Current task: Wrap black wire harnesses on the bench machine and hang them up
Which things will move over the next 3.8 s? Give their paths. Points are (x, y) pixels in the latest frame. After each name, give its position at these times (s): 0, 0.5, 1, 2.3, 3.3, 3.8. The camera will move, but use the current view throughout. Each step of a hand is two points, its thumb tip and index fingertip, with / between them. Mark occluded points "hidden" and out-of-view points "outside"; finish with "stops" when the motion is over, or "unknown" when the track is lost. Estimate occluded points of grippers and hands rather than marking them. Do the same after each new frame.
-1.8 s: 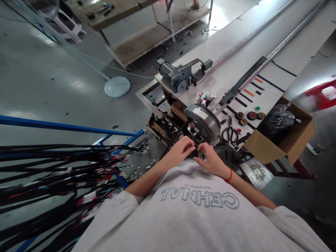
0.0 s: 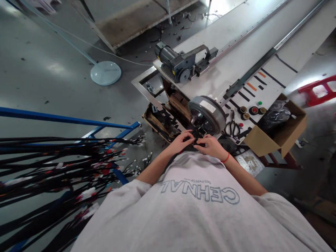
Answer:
black wire harness: (193, 141) (194, 141) (190, 139) (187, 141) (186, 132) (183, 132)
left hand: (194, 140)/(195, 140) (194, 140)/(193, 140) (192, 141)/(193, 139) (191, 144)/(185, 147) (185, 135)/(185, 136) (186, 135)/(186, 133)
right hand: (194, 146)/(195, 149) (197, 144)/(198, 146) (192, 135)/(195, 143) unknown

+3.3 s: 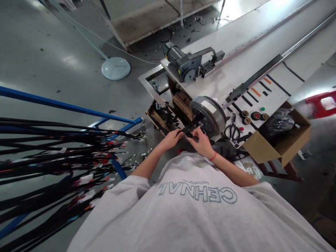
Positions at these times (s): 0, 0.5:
right hand: (187, 136)/(189, 133) (183, 128)/(184, 124)

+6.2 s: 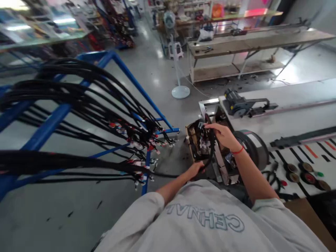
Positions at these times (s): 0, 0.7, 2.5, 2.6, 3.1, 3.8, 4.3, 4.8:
black wire harness: (208, 161) (221, 144) (224, 154) (225, 154) (220, 161) (225, 151) (229, 148) (229, 149)
left hand: (207, 156)/(205, 169) (223, 146)/(219, 151) (224, 155)/(223, 156) (225, 155)/(223, 156) (214, 167)/(211, 170) (223, 154)/(221, 157) (228, 148)/(225, 150) (228, 150)/(224, 153)
right hand: (214, 132)/(205, 129) (219, 126)/(218, 131) (234, 148)/(237, 145) (233, 150)/(237, 146) (234, 146)/(226, 151) (235, 152)/(237, 147) (230, 157)/(232, 154) (230, 156)/(233, 154)

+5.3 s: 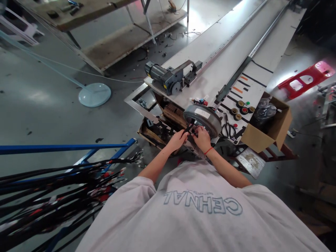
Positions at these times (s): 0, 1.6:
black wire harness: (188, 130) (193, 139)
left hand: (188, 133)/(188, 136) (195, 136)/(196, 141)

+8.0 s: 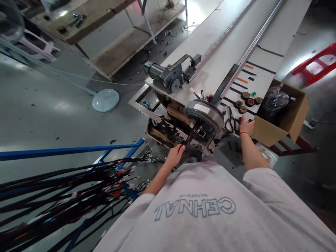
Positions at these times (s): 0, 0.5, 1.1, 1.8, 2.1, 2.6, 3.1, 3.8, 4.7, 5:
black wire harness: (188, 140) (192, 138) (193, 135) (183, 146) (184, 145) (190, 142) (190, 136) (192, 138) (189, 137) (193, 136)
left hand: (184, 146)/(184, 151) (189, 143)/(189, 147) (191, 141)/(191, 146) (177, 161)/(175, 167) (175, 167)/(176, 172) (183, 151)/(186, 160) (185, 152)/(185, 156) (189, 154)/(187, 156) (180, 164)/(180, 168) (185, 154)/(185, 159)

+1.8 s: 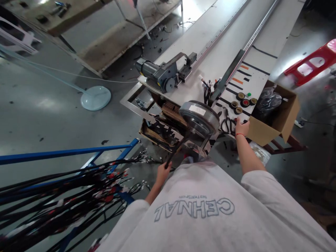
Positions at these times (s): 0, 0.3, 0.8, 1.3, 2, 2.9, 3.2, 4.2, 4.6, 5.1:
black wire harness: (178, 147) (179, 146) (185, 143) (186, 137) (187, 139) (185, 138) (189, 138) (190, 128) (194, 128) (183, 120)
black-handled scissors: (227, 123) (227, 123) (227, 123) (227, 123) (227, 123) (227, 123) (227, 123) (227, 123) (227, 122) (220, 154)
left hand: (172, 162)/(170, 168) (171, 169)/(171, 174) (179, 153)/(181, 162) (180, 154)/(181, 158) (185, 155)/(182, 157) (175, 166)/(176, 170) (180, 156)/(180, 160) (188, 132)/(189, 131) (197, 132)/(190, 130) (186, 121)/(180, 118)
right hand: (238, 118)/(246, 121) (238, 118)/(246, 121) (238, 117)/(247, 121) (237, 117)/(246, 121) (237, 117)/(245, 121) (237, 118)/(245, 121) (237, 118)/(245, 121) (205, 107)/(203, 111) (215, 113)/(218, 119) (217, 146)/(210, 149)

